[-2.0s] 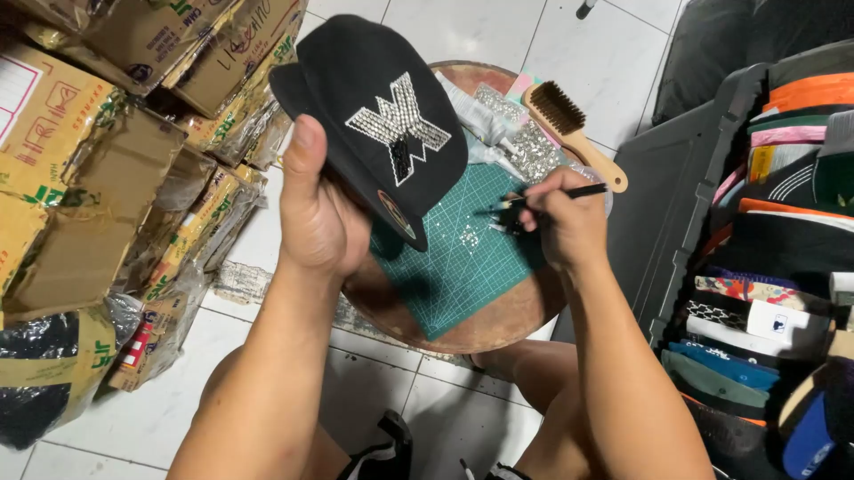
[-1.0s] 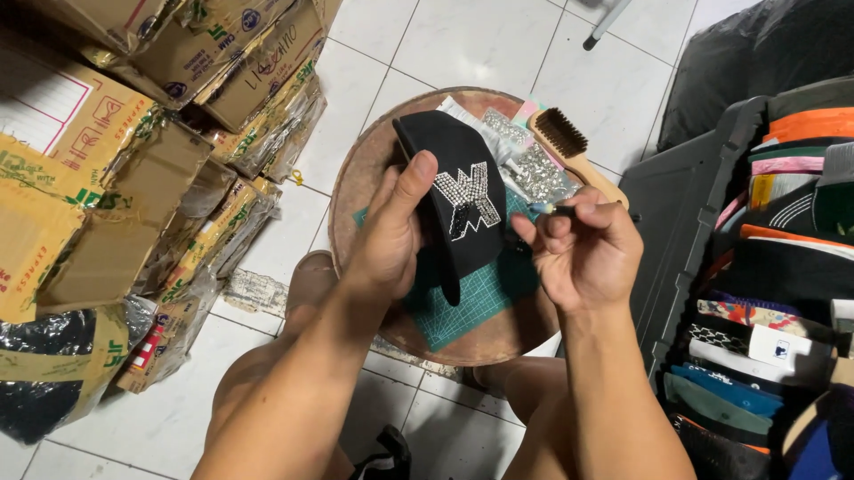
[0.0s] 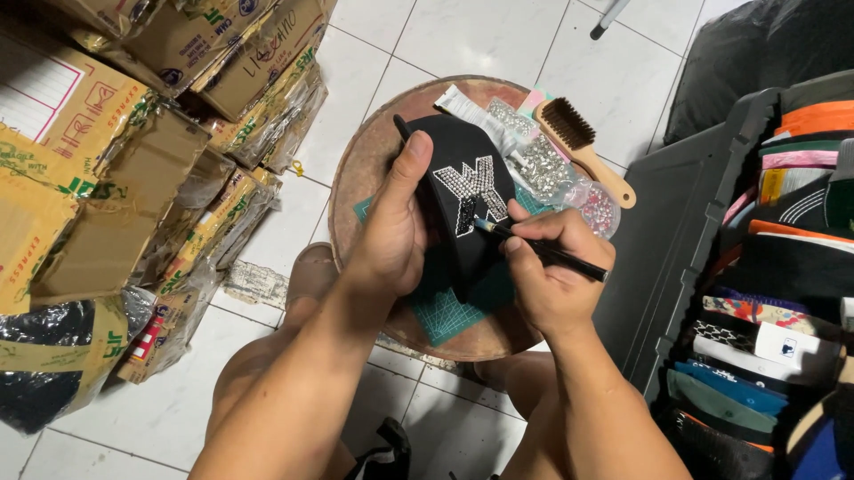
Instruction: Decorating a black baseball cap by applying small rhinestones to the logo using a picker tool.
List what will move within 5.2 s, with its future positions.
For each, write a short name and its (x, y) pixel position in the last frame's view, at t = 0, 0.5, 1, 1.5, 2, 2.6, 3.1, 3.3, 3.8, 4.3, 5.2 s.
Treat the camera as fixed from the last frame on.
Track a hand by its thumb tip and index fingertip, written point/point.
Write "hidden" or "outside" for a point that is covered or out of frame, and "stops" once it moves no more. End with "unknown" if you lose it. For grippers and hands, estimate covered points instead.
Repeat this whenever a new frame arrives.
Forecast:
black baseball cap with rhinestone logo: (462, 197) (461, 199) (461, 196) (461, 196) (461, 197) (377, 140) (381, 144) (382, 144) (389, 148) (412, 169) (452, 195)
black rhinestone picker pen: (540, 248) (539, 250) (546, 246) (539, 249) (547, 247) (555, 212) (531, 231) (530, 232) (526, 235) (580, 210) (545, 237)
left hand: (426, 140)/(468, 134) (427, 140)/(467, 132) (426, 138)/(468, 132) (429, 138)/(471, 133) (426, 139)/(470, 134) (296, 98)/(364, 73) (305, 100)/(368, 79) (306, 99)/(372, 82) (320, 101)/(380, 83) (357, 118)/(408, 99) (428, 129)/(451, 148)
right hand: (506, 236)/(518, 232) (505, 237)/(516, 235) (514, 236)/(524, 234) (508, 237)/(517, 236) (514, 237)/(524, 235) (540, 217)/(536, 211) (518, 233)/(512, 238) (514, 236)/(512, 241) (512, 238)/(506, 242) (569, 210)/(569, 212) (514, 231)/(522, 226)

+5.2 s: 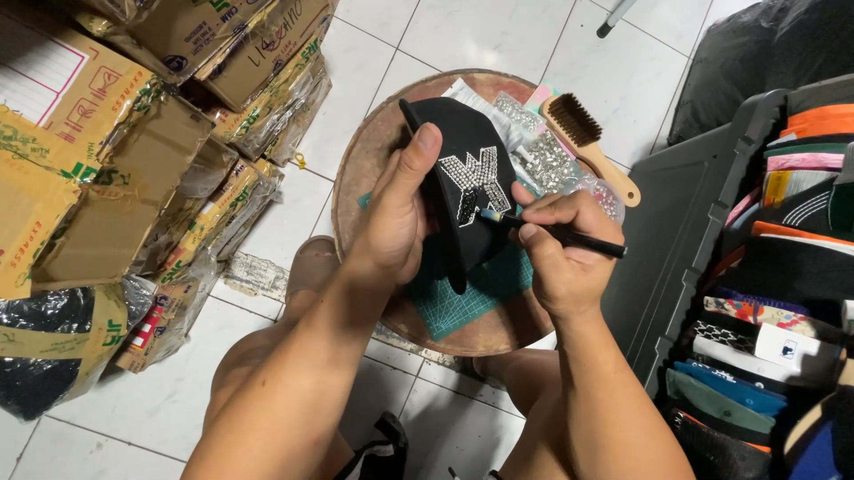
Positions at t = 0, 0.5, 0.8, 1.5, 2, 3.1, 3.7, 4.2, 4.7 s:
black baseball cap with rhinestone logo: (462, 187) (460, 188) (461, 188) (461, 188) (459, 187) (453, 181) (381, 119) (385, 120) (392, 127)
black rhinestone picker pen: (552, 232) (542, 234) (540, 234) (545, 231) (545, 231) (637, 209) (546, 223) (534, 231) (533, 230)
left hand: (440, 119)/(461, 139) (441, 122)/(466, 136) (439, 122)/(460, 134) (438, 118)/(456, 136) (441, 119)/(458, 135) (387, 111)/(433, 106) (306, 101)/(364, 61) (303, 99)/(366, 60) (317, 100)/(373, 61)
right hand: (522, 225)/(530, 220) (512, 222)/(519, 220) (510, 222)/(518, 220) (512, 220)/(520, 218) (516, 220)/(521, 219) (624, 203)/(624, 194) (531, 227)/(533, 225) (519, 230)/(516, 234) (519, 231)/(515, 235)

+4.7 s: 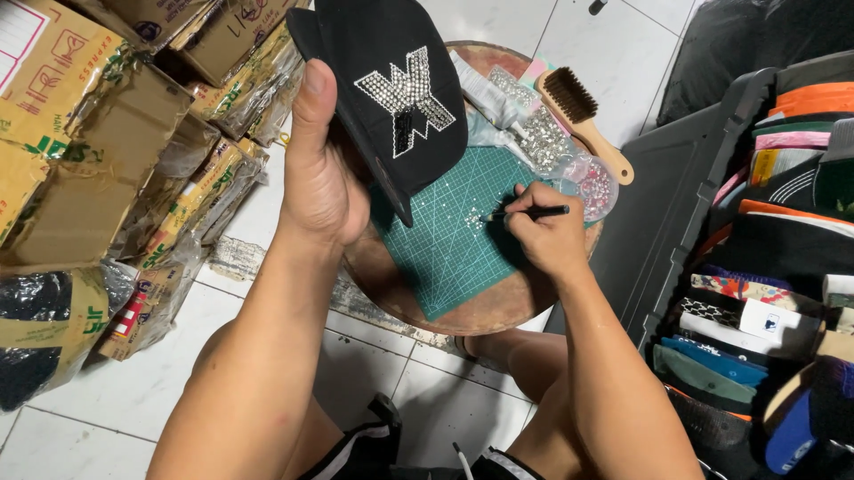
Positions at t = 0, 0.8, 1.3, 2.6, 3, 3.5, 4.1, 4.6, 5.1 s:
black baseball cap with rhinestone logo: (391, 101) (452, 167) (455, 173) (457, 173) (457, 173) (458, 174) (383, 97) stops
black rhinestone picker pen: (530, 212) (584, 197) (548, 212) (541, 213) (544, 213) (555, 212) (593, 192) (526, 202) (521, 202)
left hand: (313, 71)/(370, 30) (419, 108)/(459, 93) (423, 103)/(463, 108) (426, 93)/(458, 112) (427, 96)/(463, 112) (428, 102)/(469, 111) (284, 61)/(358, 25) (303, 63)/(365, 31) (306, 60)/(368, 31)
right hand: (515, 213)/(512, 217) (562, 194)/(563, 189) (517, 203)/(527, 200) (512, 201)/(522, 201) (513, 203)/(522, 200) (525, 199)/(534, 201) (563, 199)/(566, 186) (512, 203)/(512, 207) (511, 202)/(508, 208)

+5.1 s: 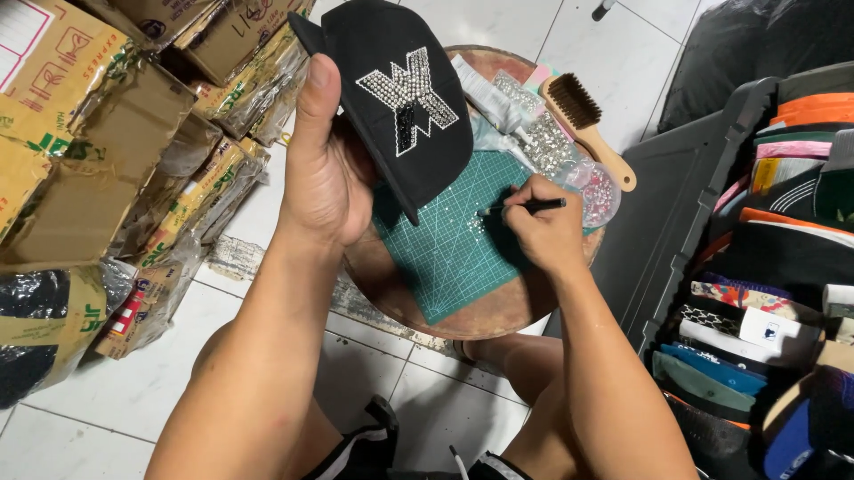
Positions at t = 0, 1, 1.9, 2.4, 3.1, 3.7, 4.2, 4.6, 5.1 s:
black baseball cap with rhinestone logo: (394, 104) (452, 158) (458, 163) (459, 163) (459, 165) (458, 164) (458, 166) (459, 164) (379, 97)
black rhinestone picker pen: (526, 207) (576, 192) (547, 206) (556, 203) (545, 206) (546, 206) (554, 207) (658, 205) (569, 195)
left hand: (320, 64)/(379, 35) (441, 111)/(447, 114) (445, 99)/(442, 125) (446, 99)/(443, 125) (448, 103)/(449, 127) (448, 103)/(444, 127) (445, 104)/(447, 127) (397, 103)/(426, 96) (291, 63)/(349, 28)
right hand: (515, 207)/(512, 213) (556, 192)/(558, 187) (520, 191)/(530, 194) (528, 190)/(538, 190) (517, 192)/(527, 192) (520, 193)/(529, 194) (524, 193)/(535, 193) (648, 207)/(649, 198) (546, 199)/(549, 197)

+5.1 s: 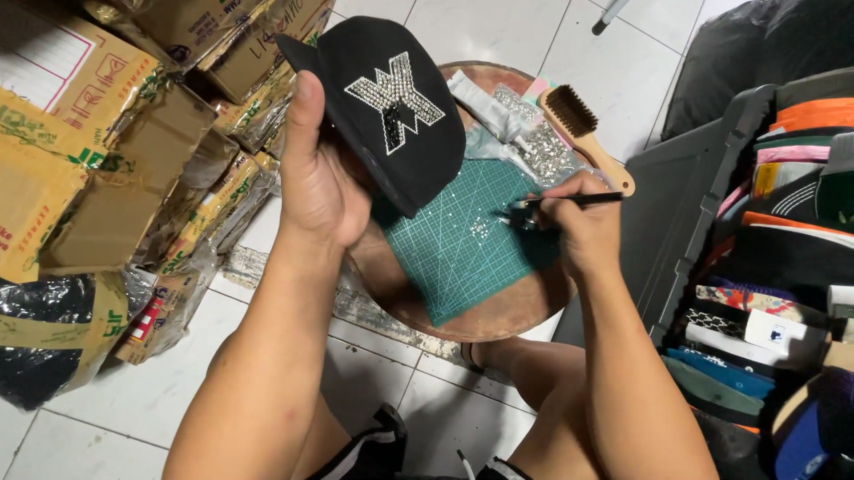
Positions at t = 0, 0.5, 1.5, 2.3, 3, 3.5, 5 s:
black baseball cap with rhinestone logo: (384, 109) (382, 114) (390, 119) (461, 169) (468, 174) stops
black rhinestone picker pen: (568, 200) (531, 213) (521, 217) (583, 215) (560, 215) stops
left hand: (306, 80)/(357, 49) (311, 85)/(361, 53) (332, 89)/(380, 64) (443, 153)/(450, 136) (459, 152)/(460, 134) stops
right hand: (547, 204)/(549, 202) (518, 215)/(513, 216) (512, 221)/(503, 221) (562, 211)/(565, 207) (532, 204)/(539, 202) stops

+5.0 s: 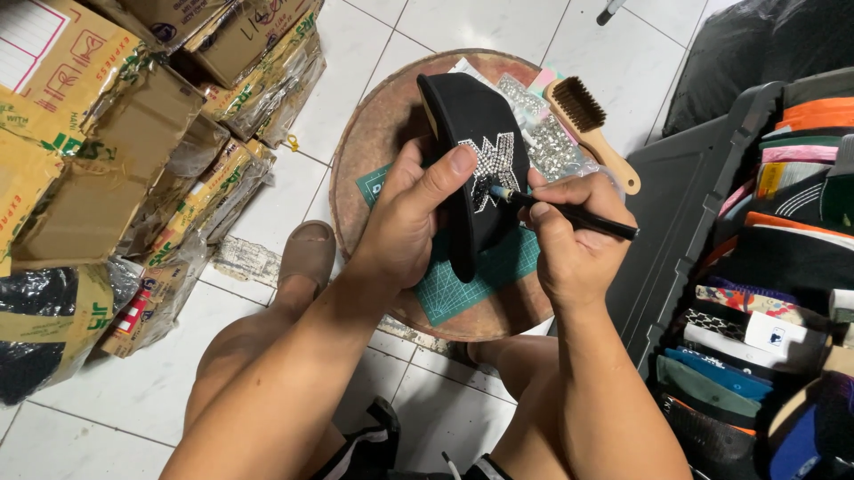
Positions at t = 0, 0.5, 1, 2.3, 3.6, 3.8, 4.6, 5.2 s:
black baseball cap with rhinestone logo: (476, 169) (478, 171) (479, 172) (395, 109) (460, 155) (465, 160) stops
black rhinestone picker pen: (563, 212) (564, 214) (597, 209) (525, 205) (585, 187) (573, 189) (558, 192) (562, 194)
left hand: (473, 148)/(470, 128) (475, 150)/(469, 131) (467, 145)/(473, 135) (334, 71)/(389, 44) (445, 128)/(449, 116) (459, 134)/(459, 121) stops
right hand: (537, 199)/(541, 196) (536, 200)/(539, 197) (568, 195)/(570, 195) (511, 209)/(506, 210) (565, 184)/(565, 180) (549, 183)/(555, 180) (531, 183)/(537, 184) (537, 184)/(542, 186)

